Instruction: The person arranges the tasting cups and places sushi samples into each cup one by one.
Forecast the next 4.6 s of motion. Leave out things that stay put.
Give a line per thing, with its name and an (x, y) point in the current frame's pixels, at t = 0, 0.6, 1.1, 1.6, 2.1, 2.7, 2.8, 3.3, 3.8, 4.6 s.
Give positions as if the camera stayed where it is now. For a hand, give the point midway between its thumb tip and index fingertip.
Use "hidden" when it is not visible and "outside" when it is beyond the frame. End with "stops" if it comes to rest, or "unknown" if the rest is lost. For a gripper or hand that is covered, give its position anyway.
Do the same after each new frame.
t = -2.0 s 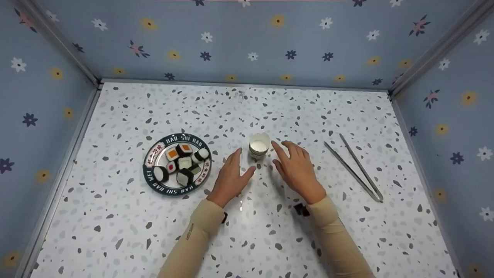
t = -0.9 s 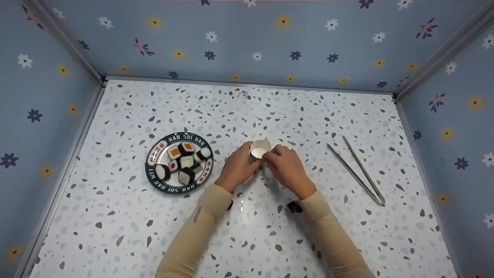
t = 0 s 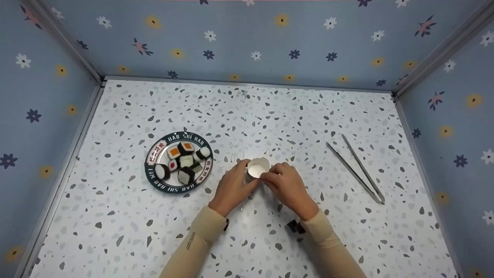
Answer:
small paper tasting cup: (258, 168) (260, 166) (261, 131) (253, 126) stops
small paper tasting cup: hidden hidden (258, 169) (257, 169) (257, 169) (257, 169) (257, 169) (257, 169) (257, 168) (269, 148)
right hand: (255, 175) (256, 174) (260, 136) (251, 130) (250, 128) (262, 159) (261, 165) (256, 174) (256, 176) (267, 153)

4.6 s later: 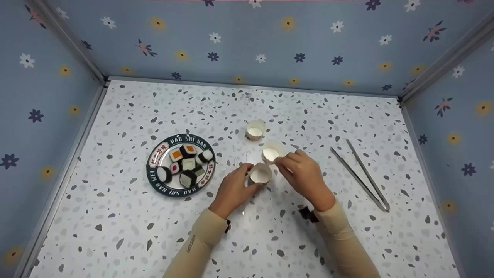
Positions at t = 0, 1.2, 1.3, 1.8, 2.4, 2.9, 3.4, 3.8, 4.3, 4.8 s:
small paper tasting cup: (272, 153) (274, 131) stops
small paper tasting cup: (260, 175) (260, 174) (260, 175) (260, 174) (260, 174) (259, 173) (260, 173) (261, 171) (290, 143) (293, 134)
right hand: (270, 158) (270, 134) (270, 133) (269, 157) (258, 181) (259, 182) (259, 181) (259, 180) (287, 149) (289, 137)

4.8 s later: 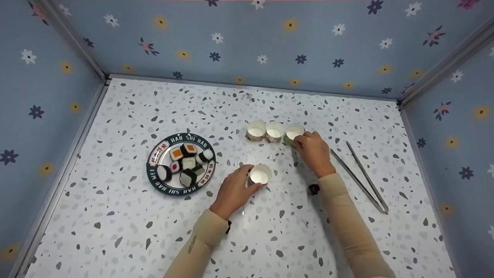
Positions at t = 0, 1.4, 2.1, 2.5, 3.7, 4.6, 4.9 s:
small paper tasting cup: (260, 175) (260, 174) (260, 174) (259, 174) (314, 138) stops
right hand: (289, 138) (261, 179) (260, 181) (259, 181) (309, 142) (279, 158) (259, 180)

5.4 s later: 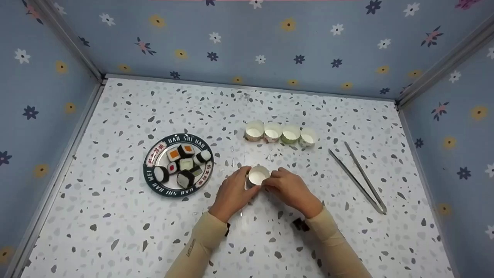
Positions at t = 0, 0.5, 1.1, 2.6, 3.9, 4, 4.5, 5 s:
small paper tasting cup: (258, 176) (259, 174) (258, 149) (253, 148) stops
small paper tasting cup: hidden hidden (258, 177) (258, 176) (262, 168) (267, 162) (273, 149) (272, 149)
right hand: (258, 183) (258, 183) (257, 154) (259, 182) (263, 174) (267, 168) (271, 154) (269, 152)

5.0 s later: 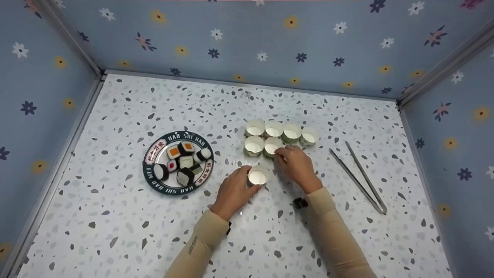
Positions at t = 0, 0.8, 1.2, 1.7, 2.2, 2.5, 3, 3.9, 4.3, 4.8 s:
small paper tasting cup: (258, 176) (258, 175) (258, 175) (258, 175) (258, 174) (259, 173) (268, 167) (294, 151) stops
right hand: (270, 151) (257, 178) (257, 181) (257, 182) (257, 181) (257, 181) (266, 174) (290, 157) (289, 155) (279, 159)

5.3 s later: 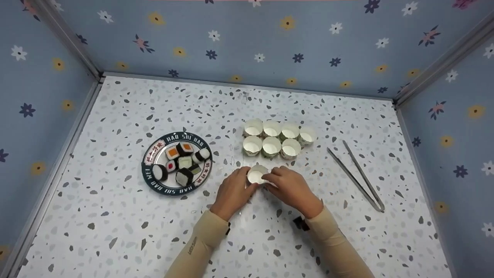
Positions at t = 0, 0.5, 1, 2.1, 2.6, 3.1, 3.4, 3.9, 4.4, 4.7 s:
small paper tasting cup: (257, 175) (257, 175) (270, 169) (310, 153) stops
left hand: (248, 173) (248, 173) (246, 171) (246, 173) (246, 174) (245, 176) (245, 180) (237, 178) (201, 176) (178, 178)
right hand: (258, 179) (260, 179) (272, 173) (307, 159) (306, 156) (303, 166) (300, 180) (301, 181) (309, 177) (323, 171)

